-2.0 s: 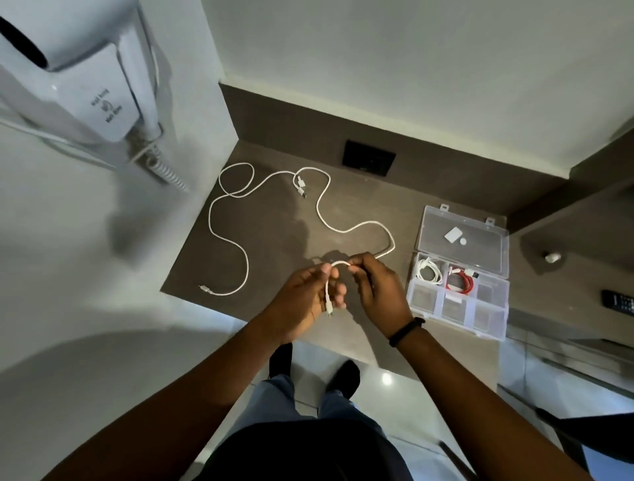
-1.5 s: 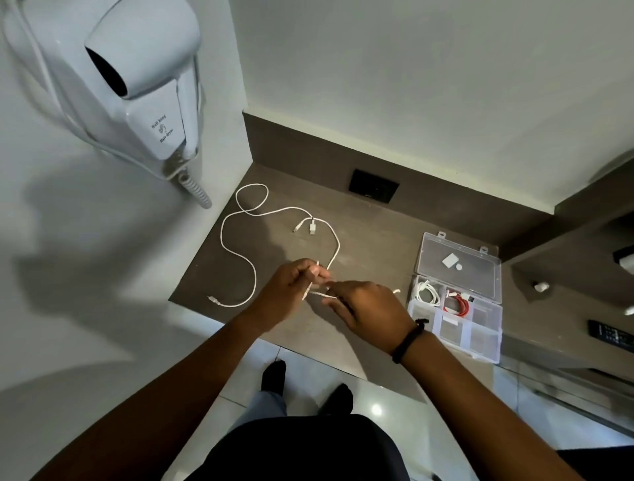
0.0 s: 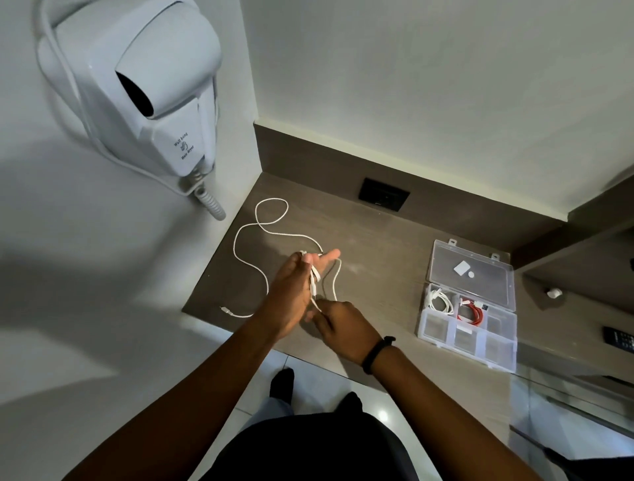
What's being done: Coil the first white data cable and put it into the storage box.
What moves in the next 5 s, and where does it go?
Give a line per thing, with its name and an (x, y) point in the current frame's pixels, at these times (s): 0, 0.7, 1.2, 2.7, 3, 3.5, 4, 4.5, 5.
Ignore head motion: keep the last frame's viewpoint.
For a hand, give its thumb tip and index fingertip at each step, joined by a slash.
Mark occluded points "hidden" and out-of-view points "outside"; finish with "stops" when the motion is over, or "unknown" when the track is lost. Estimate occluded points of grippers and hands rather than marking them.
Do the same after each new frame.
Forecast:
white data cable: (315, 283) (322, 286) (324, 297) (362, 304) (394, 320) (452, 331) (460, 327) (457, 330) (456, 332)
left hand: (312, 256)/(325, 263) (312, 263)/(323, 271) (325, 282)/(338, 291) (343, 280)/(358, 291) (379, 304)/(393, 308) (434, 324)/(428, 322) (440, 323)/(428, 324) (439, 333)/(435, 316) (439, 332)/(431, 322)
right hand: (312, 312)/(314, 323) (342, 286)/(336, 288) (333, 286)/(342, 287) (371, 315)/(359, 311) (393, 330)/(385, 325) (448, 343)/(449, 341) (458, 334)/(459, 333) (452, 332)/(453, 334) (444, 340)/(446, 335)

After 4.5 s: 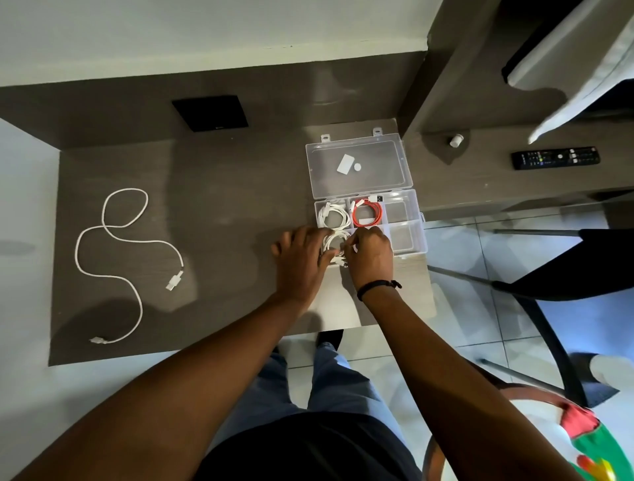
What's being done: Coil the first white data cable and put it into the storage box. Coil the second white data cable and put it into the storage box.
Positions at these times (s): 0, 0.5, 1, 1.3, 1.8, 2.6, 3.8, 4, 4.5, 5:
white data cable: (337, 247) (338, 249) (338, 250) (336, 250) (337, 251) hidden (312, 278) stops
white data cable: (105, 228) (105, 228) (105, 228) (105, 228) (105, 228) (105, 228) (138, 268) (167, 282) (178, 264) (190, 280)
left hand: (334, 251)/(324, 234) (334, 250)/(326, 241) (337, 255)/(323, 242) (329, 255)/(324, 240) (326, 256)/(327, 242) (221, 280)/(223, 270) (30, 277)/(29, 270) (73, 262)/(99, 251) (65, 277)/(90, 273) (133, 288)/(163, 294)
right hand: (349, 243)/(352, 243) (343, 255)/(345, 248) (342, 254)/(347, 241) (343, 251)/(346, 239) (345, 251)/(346, 241) (264, 233)/(276, 236) (124, 301)/(118, 299) (107, 308)/(113, 301) (136, 272)/(148, 278) (124, 259)/(148, 260)

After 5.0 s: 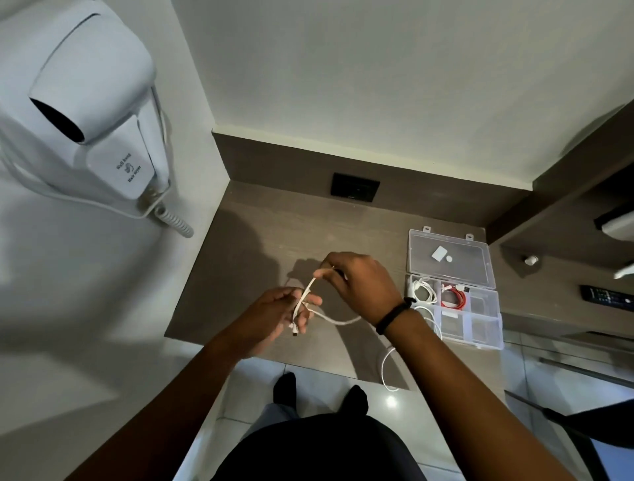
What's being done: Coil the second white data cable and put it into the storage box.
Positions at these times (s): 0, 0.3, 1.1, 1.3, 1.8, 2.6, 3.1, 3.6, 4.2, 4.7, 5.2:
white data cable: (302, 303) (304, 285) (308, 282) (298, 275) (319, 302) (313, 289) (326, 303) (360, 315) (449, 318) (454, 321) (460, 323)
left hand: (298, 291)/(317, 302) (295, 265)/(306, 268) (298, 263)/(312, 272) (296, 253)/(304, 259) (314, 279)/(336, 305) (309, 271)/(323, 270) (327, 292)/(340, 286) (359, 310)/(362, 308) (447, 324)/(435, 317) (456, 322)/(450, 305) (464, 325)/(454, 309)
right hand: (318, 267)/(324, 274) (322, 284)/(323, 292) (326, 277)/(327, 287) (306, 310)/(301, 311) (332, 265)/(332, 271) (323, 300)/(326, 296) (333, 307)/(348, 297) (364, 320)/(370, 313) (460, 331)/(471, 327) (461, 332)/(474, 328) (467, 332)/(475, 331)

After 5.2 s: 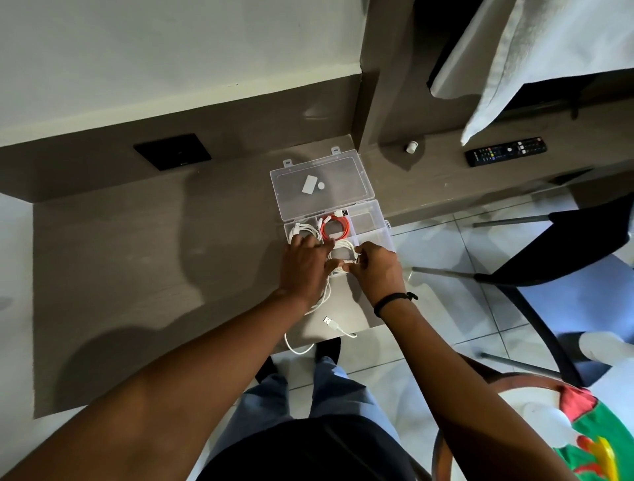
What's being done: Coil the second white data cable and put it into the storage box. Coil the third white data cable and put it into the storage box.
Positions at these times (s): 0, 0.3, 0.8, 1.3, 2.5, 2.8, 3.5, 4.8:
white data cable: (321, 299) (321, 299) (321, 299) (321, 299) (321, 299) (301, 295) (137, 310) (98, 331)
left hand: (341, 258)/(332, 243) (338, 266)/(333, 245) (334, 263)/(324, 261) (339, 265)/(330, 253) (256, 319)/(259, 320) (272, 326)/(279, 318) (32, 296)/(53, 285) (23, 346)/(60, 340)
right hand: (348, 263)/(356, 258) (355, 262)/(356, 255) (352, 266)/(353, 251) (351, 258)/(353, 244) (332, 332)/(340, 322) (320, 338)/(320, 337) (156, 319)/(145, 335) (100, 292)/(112, 307)

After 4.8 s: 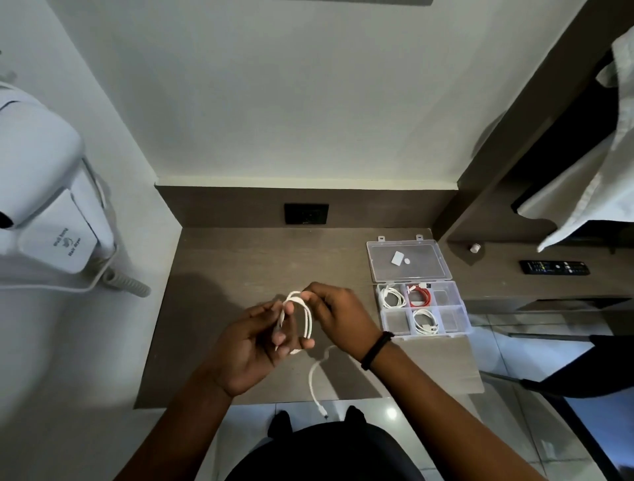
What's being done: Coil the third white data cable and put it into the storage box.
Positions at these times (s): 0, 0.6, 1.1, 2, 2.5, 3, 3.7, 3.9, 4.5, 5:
white data cable: (298, 319) (297, 339) (278, 314) (312, 324) (332, 327) (368, 335) (404, 318) (405, 320) (398, 322) (401, 323)
left hand: (287, 309)/(298, 314) (302, 322)/(315, 338) (273, 292)/(290, 299) (296, 311)/(320, 312) (318, 324)/(330, 320) (359, 336)/(364, 337) (397, 322)/(393, 319) (400, 321)/(392, 309) (388, 328)/(384, 305) (394, 330)/(388, 309)
right hand: (304, 292)/(304, 305) (305, 315)/(319, 313) (294, 355)/(292, 358) (320, 343)/(303, 348) (343, 334)/(337, 331) (376, 346)/(373, 342) (417, 329)/(418, 333) (420, 327)/(419, 331) (416, 319)/(410, 318) (414, 320)/(415, 312)

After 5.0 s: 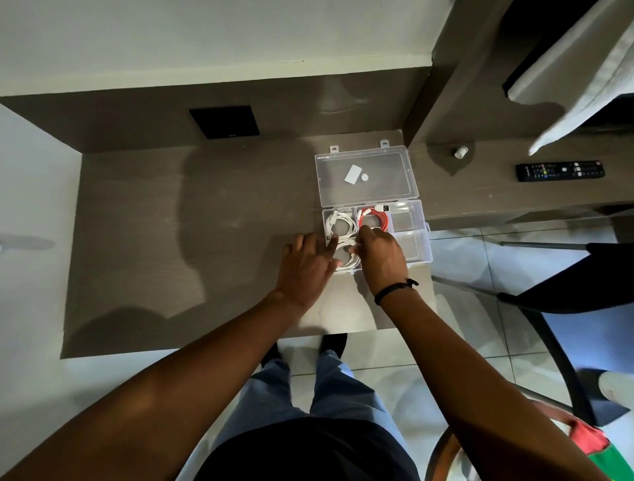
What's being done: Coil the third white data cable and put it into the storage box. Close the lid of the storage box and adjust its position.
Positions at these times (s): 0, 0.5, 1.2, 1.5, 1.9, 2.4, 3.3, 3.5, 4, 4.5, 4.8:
clear plastic storage box with hinged lid: (372, 207) (372, 207) (372, 207) (372, 207) (372, 207) (372, 207) (370, 210) (367, 210) (366, 239) (362, 244) (360, 245)
left hand: (336, 265)/(332, 240) (338, 266)/(331, 241) (341, 263)/(335, 247) (327, 256)/(322, 255) (333, 261)/(327, 254) (332, 265)/(326, 250) (311, 199)/(320, 210) (313, 212)/(322, 203) (319, 226)/(316, 209) (331, 283)/(319, 235) (327, 282)/(316, 270)
right hand: (362, 251)/(362, 243) (367, 265)/(358, 251) (364, 273)/(362, 251) (369, 271)/(360, 267) (362, 268)/(357, 258) (361, 262)/(357, 255) (419, 185)/(415, 198) (411, 193)/(406, 194) (414, 213)/(411, 206) (392, 267)/(406, 235) (391, 278)/(406, 255)

